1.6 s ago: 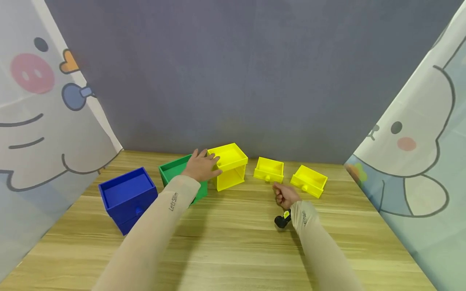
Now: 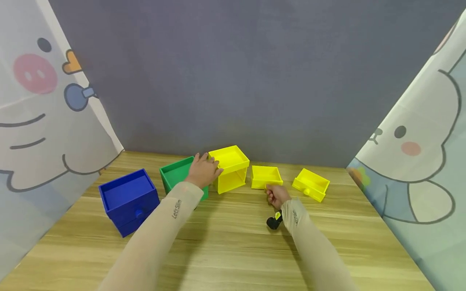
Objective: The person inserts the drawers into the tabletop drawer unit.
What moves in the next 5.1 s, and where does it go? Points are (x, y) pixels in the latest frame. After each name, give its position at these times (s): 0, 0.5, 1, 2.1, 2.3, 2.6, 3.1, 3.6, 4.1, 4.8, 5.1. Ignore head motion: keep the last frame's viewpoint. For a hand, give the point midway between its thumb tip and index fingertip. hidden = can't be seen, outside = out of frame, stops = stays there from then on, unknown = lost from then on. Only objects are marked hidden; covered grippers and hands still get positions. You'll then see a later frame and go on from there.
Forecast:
small yellow drawer with knob: (267, 177) (264, 184) (255, 192) (239, 193) (238, 192) (237, 192) (236, 192) (236, 191) (236, 190) stops
right hand: (266, 189) (266, 200) (260, 212) (243, 212) (242, 210) (242, 210) (242, 210) (239, 207) (239, 205) (237, 204) (234, 203)

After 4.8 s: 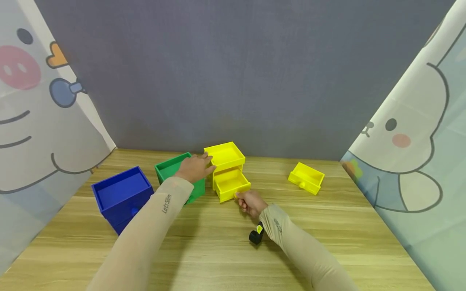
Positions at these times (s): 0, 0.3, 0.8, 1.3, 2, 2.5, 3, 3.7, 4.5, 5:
right hand: (234, 199) (232, 199) (232, 201) (232, 199) (229, 197) (228, 195) (228, 194) stops

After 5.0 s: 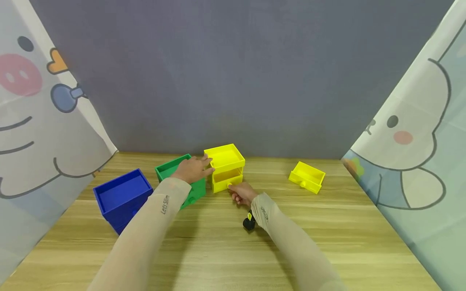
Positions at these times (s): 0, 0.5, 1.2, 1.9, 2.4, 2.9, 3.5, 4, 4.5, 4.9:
small yellow drawer with knob: (307, 176) (307, 176) (307, 176) (307, 176) (307, 176) (299, 179) (277, 177) (263, 180) (251, 185) (245, 188)
right hand: (227, 192) (254, 186) (294, 183) (305, 185) (302, 184) (300, 189) (283, 189) (271, 193) (259, 200) (252, 202)

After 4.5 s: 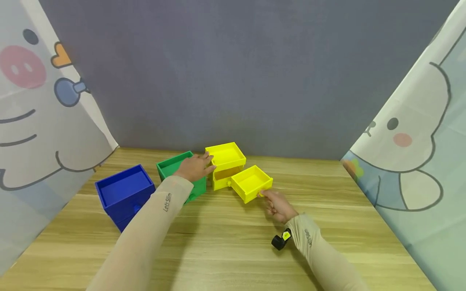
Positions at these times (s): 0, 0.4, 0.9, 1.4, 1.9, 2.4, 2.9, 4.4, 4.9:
small yellow drawer with knob: (251, 183) (245, 185) (240, 184) (238, 183) (236, 181) (235, 180) (236, 179) (233, 177) (233, 176)
right hand: (259, 198) (252, 200) (246, 200) (242, 197) (240, 197) (238, 196) (237, 193) (233, 189) (232, 187)

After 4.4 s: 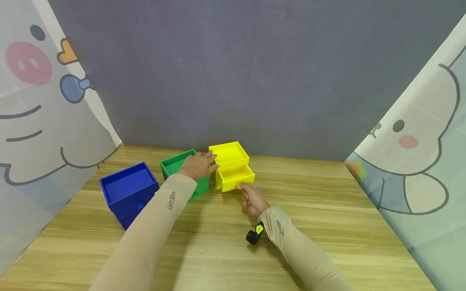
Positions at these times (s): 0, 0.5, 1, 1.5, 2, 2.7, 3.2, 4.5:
right hand: (235, 188) (235, 186) (234, 184) (232, 183) (233, 182) (234, 184) (231, 180) (229, 177)

